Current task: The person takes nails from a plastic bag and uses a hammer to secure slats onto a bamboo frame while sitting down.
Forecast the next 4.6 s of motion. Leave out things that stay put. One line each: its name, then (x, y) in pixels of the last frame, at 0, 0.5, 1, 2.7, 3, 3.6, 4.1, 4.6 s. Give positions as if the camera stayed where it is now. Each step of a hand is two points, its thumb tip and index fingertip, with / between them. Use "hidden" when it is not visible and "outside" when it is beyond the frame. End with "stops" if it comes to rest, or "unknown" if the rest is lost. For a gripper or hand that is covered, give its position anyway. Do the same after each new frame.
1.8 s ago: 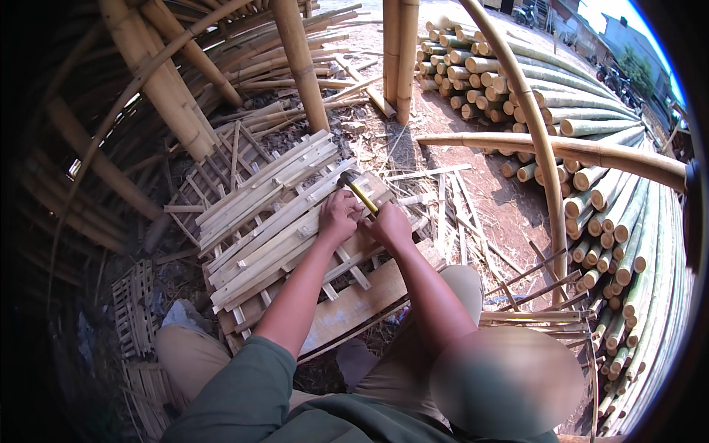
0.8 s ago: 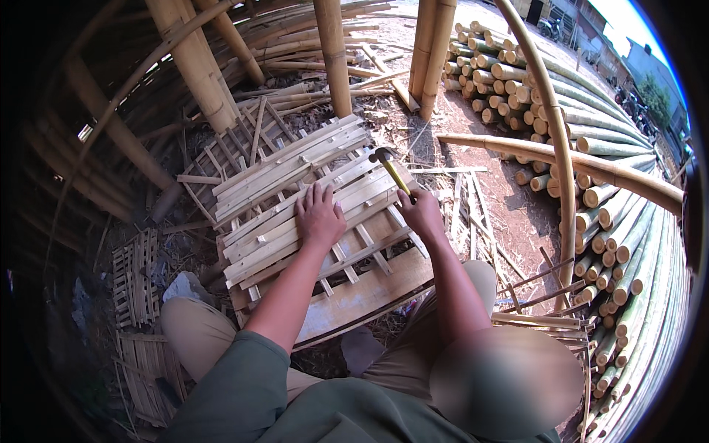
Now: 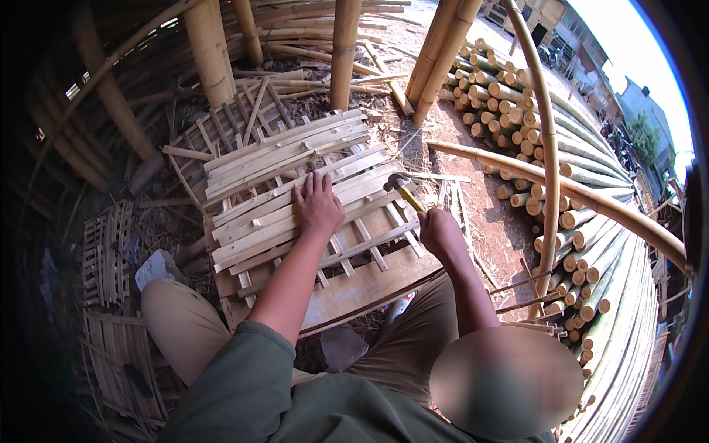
claw hammer with yellow and black handle: (413, 200) (418, 188) (420, 164) (428, 167) (427, 177) (399, 173) (386, 179) (383, 178)
right hand: (420, 214)/(430, 224) (425, 196)/(437, 207) (426, 178)/(438, 194) (436, 174)/(443, 189) (429, 191)/(439, 208) (392, 198)/(405, 193) (385, 205)/(391, 196) (382, 205)/(389, 197)

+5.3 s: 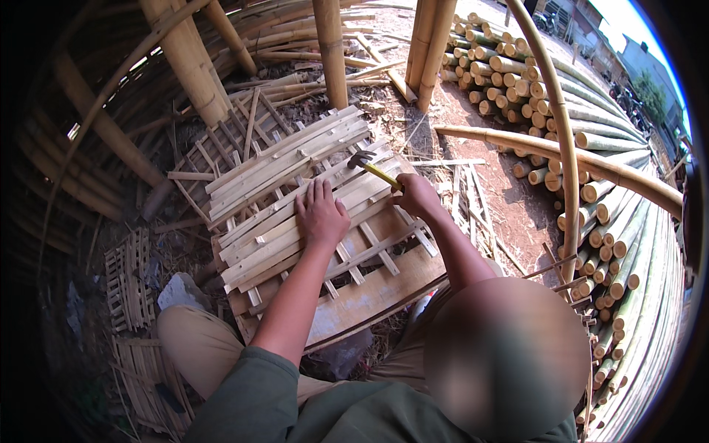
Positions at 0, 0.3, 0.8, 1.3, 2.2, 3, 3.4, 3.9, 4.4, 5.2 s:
claw hammer with yellow and black handle: (385, 177) (382, 179) (377, 190) (378, 192) (380, 191) (379, 192) (381, 192) (367, 217) stops

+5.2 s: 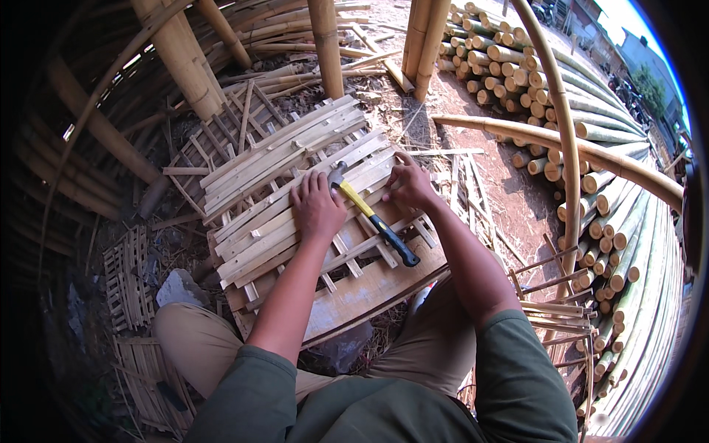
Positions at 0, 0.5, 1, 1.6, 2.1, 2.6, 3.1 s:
right hand: (385, 201)/(389, 185) (385, 201)/(389, 186) (385, 201)/(390, 187) (384, 201)/(389, 186) (384, 201)/(391, 187) (393, 189)/(401, 170) (383, 210)/(392, 211)

